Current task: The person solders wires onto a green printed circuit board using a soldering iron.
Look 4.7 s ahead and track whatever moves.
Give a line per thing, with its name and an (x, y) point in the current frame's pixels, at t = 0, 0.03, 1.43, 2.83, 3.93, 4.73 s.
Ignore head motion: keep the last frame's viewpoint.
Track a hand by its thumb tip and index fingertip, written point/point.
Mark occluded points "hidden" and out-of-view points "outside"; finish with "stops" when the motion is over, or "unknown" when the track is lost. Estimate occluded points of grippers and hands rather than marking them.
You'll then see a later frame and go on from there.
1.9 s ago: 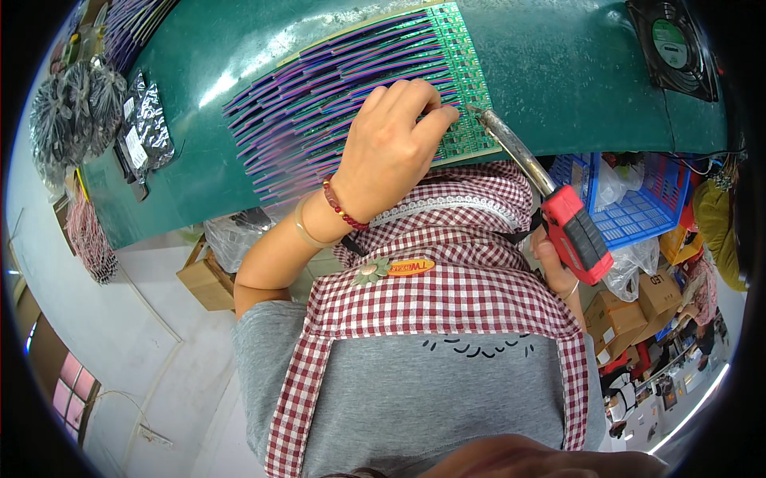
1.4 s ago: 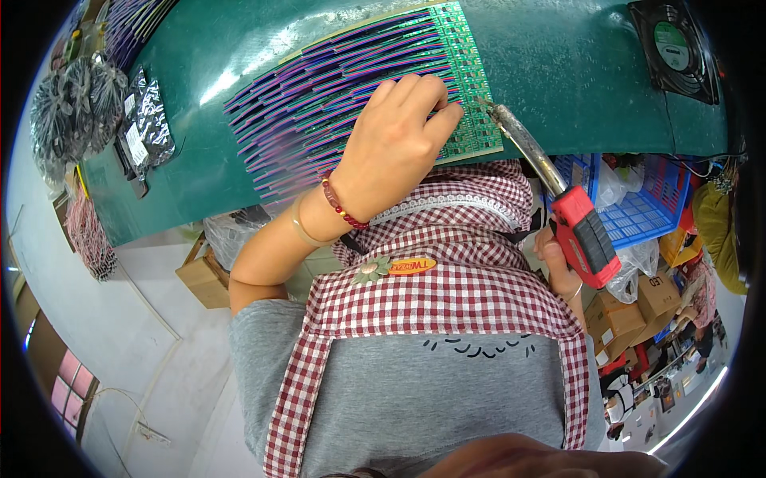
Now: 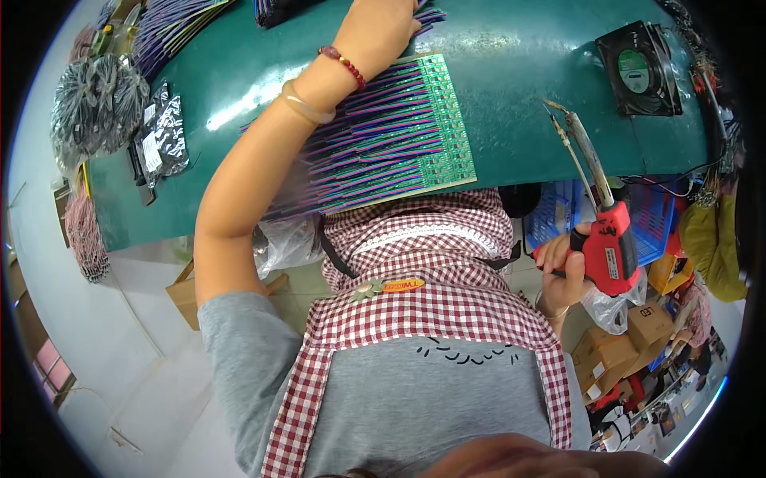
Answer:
red soldering gun: (609, 215) (612, 214) (612, 198) (601, 199) (556, 226) (532, 238)
small bunch of multicolored wires: (426, 18) (427, 16) (381, 47) (428, 143) (428, 167) (431, 169)
left hand: (415, 20)/(409, 4) (416, 21)/(410, 6) (385, 55)/(391, 49) (428, 145)/(427, 140) (419, 171)/(441, 160) (423, 173)/(442, 161)
right hand: (579, 251)/(580, 217) (581, 251)/(582, 217) (581, 235)/(584, 204) (573, 238)/(573, 204) (534, 267)/(537, 232) (509, 277)/(514, 264)

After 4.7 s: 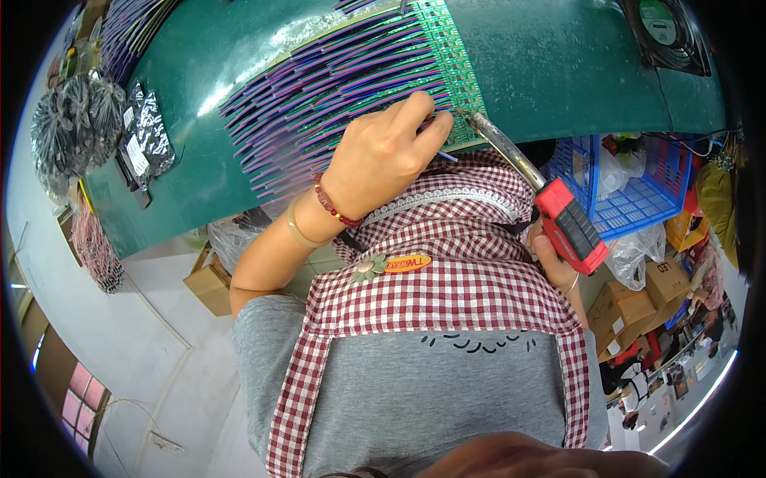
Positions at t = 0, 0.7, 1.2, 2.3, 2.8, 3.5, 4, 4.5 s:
red soldering gun: (552, 197) (557, 201) (558, 201) (556, 203) (570, 204) (521, 158) (577, 206) (567, 204)
small bunch of multicolored wires: (433, 129) (432, 127) (434, 127) hidden (443, 131) (384, 135) (439, 138) (439, 136)
right hand: (529, 240)/(533, 226) (536, 242)/(542, 210) (537, 241)/(539, 223) (530, 244)/(533, 233) (539, 244)/(546, 216) (512, 224)/(534, 191) (548, 247)/(547, 222) (542, 248)/(543, 215)

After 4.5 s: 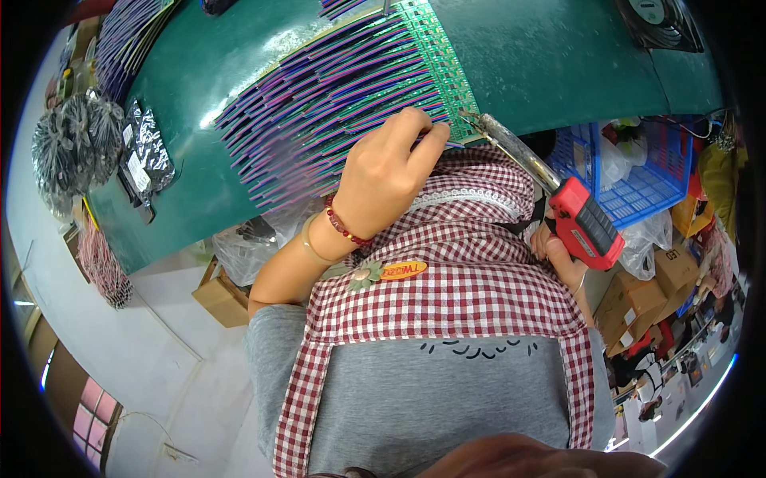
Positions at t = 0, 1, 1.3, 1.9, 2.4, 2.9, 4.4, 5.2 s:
right hand: (546, 243)/(545, 210) (538, 245)/(540, 230) (535, 245)/(540, 231) (541, 246)/(549, 210) (539, 245)/(545, 213) (540, 248)/(542, 230) (540, 249)/(544, 226) (549, 246)/(549, 225)

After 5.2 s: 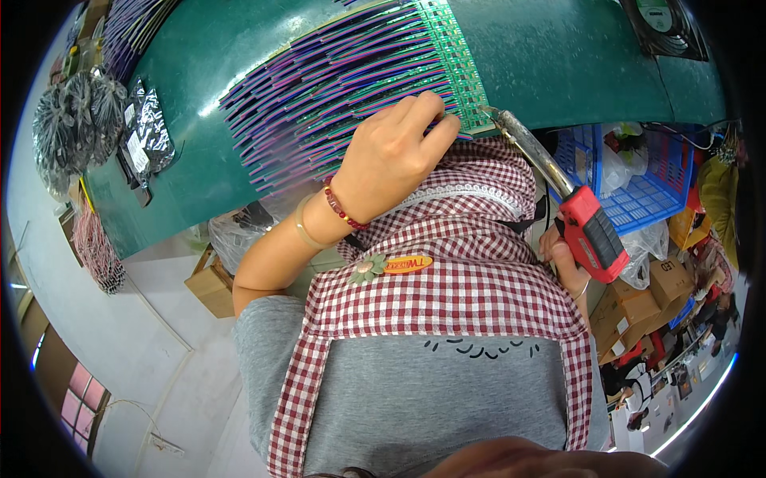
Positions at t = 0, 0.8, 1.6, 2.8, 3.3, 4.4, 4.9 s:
left hand: (435, 135)/(451, 124) (428, 142)/(458, 118) (428, 150)/(454, 130) (429, 145)/(451, 129) (428, 142)/(452, 127) (433, 140)/(451, 129) (435, 142)/(452, 132)

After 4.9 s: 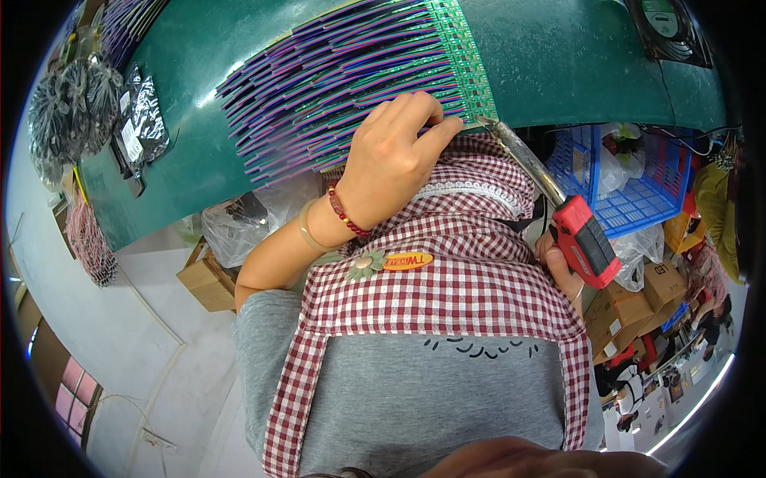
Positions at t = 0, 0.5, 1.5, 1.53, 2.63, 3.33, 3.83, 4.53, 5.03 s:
red soldering gun: (571, 214) (584, 212) (624, 188) (627, 186) (697, 204) hidden hidden (733, 173) (673, 149)
green circuit board with rows of wires: (389, 68) (389, 68) (388, 66) (386, 70) outside outside stops
bare green circuit board: hidden hidden hidden hidden hidden hidden (524, 74) (475, 65) (477, 69)
right hand: (543, 251)/(548, 221) (549, 249)/(551, 229) (597, 231)/(594, 191) (598, 227)/(595, 187) (671, 217)/(673, 188) (725, 142)/(720, 128) (720, 162)/(719, 144) (711, 185)/(712, 161) (647, 174)/(640, 139)

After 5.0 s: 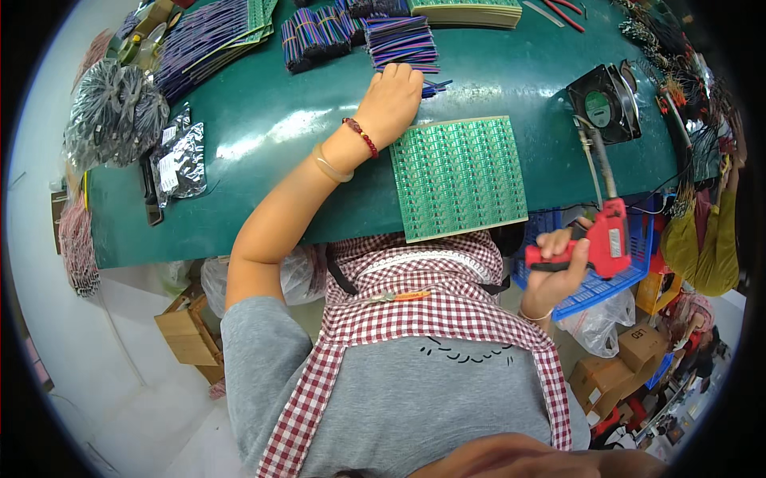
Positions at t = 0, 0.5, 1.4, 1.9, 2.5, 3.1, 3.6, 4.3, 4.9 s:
red soldering gun: (610, 215) (560, 164) (557, 160) (560, 163) (494, 170) (499, 175) (489, 185) (490, 201) (488, 203)
bare green circuit board: (460, 177) (456, 173) (457, 167) (450, 162) stops
bunch of multicolored ribbon wires: (425, 87) (352, 74) (370, 83) (350, 122) (365, 142) (361, 137) (366, 134) (366, 131) (363, 128)
left hand: (412, 97)/(415, 85) (354, 66)/(363, 61) (390, 89)/(388, 84) (357, 126)/(359, 117) (369, 161)/(380, 143) (371, 155)/(370, 141) (373, 155)/(380, 140) (374, 155)/(381, 139) (374, 146)/(378, 137)
right hand: (589, 240)/(583, 216) (545, 196)/(534, 175) (548, 195)/(537, 177) (554, 208)/(538, 187) (487, 218)/(485, 199) (489, 225)/(486, 204) (478, 240)/(475, 238) (476, 258)/(476, 241) (472, 256)/(474, 242)

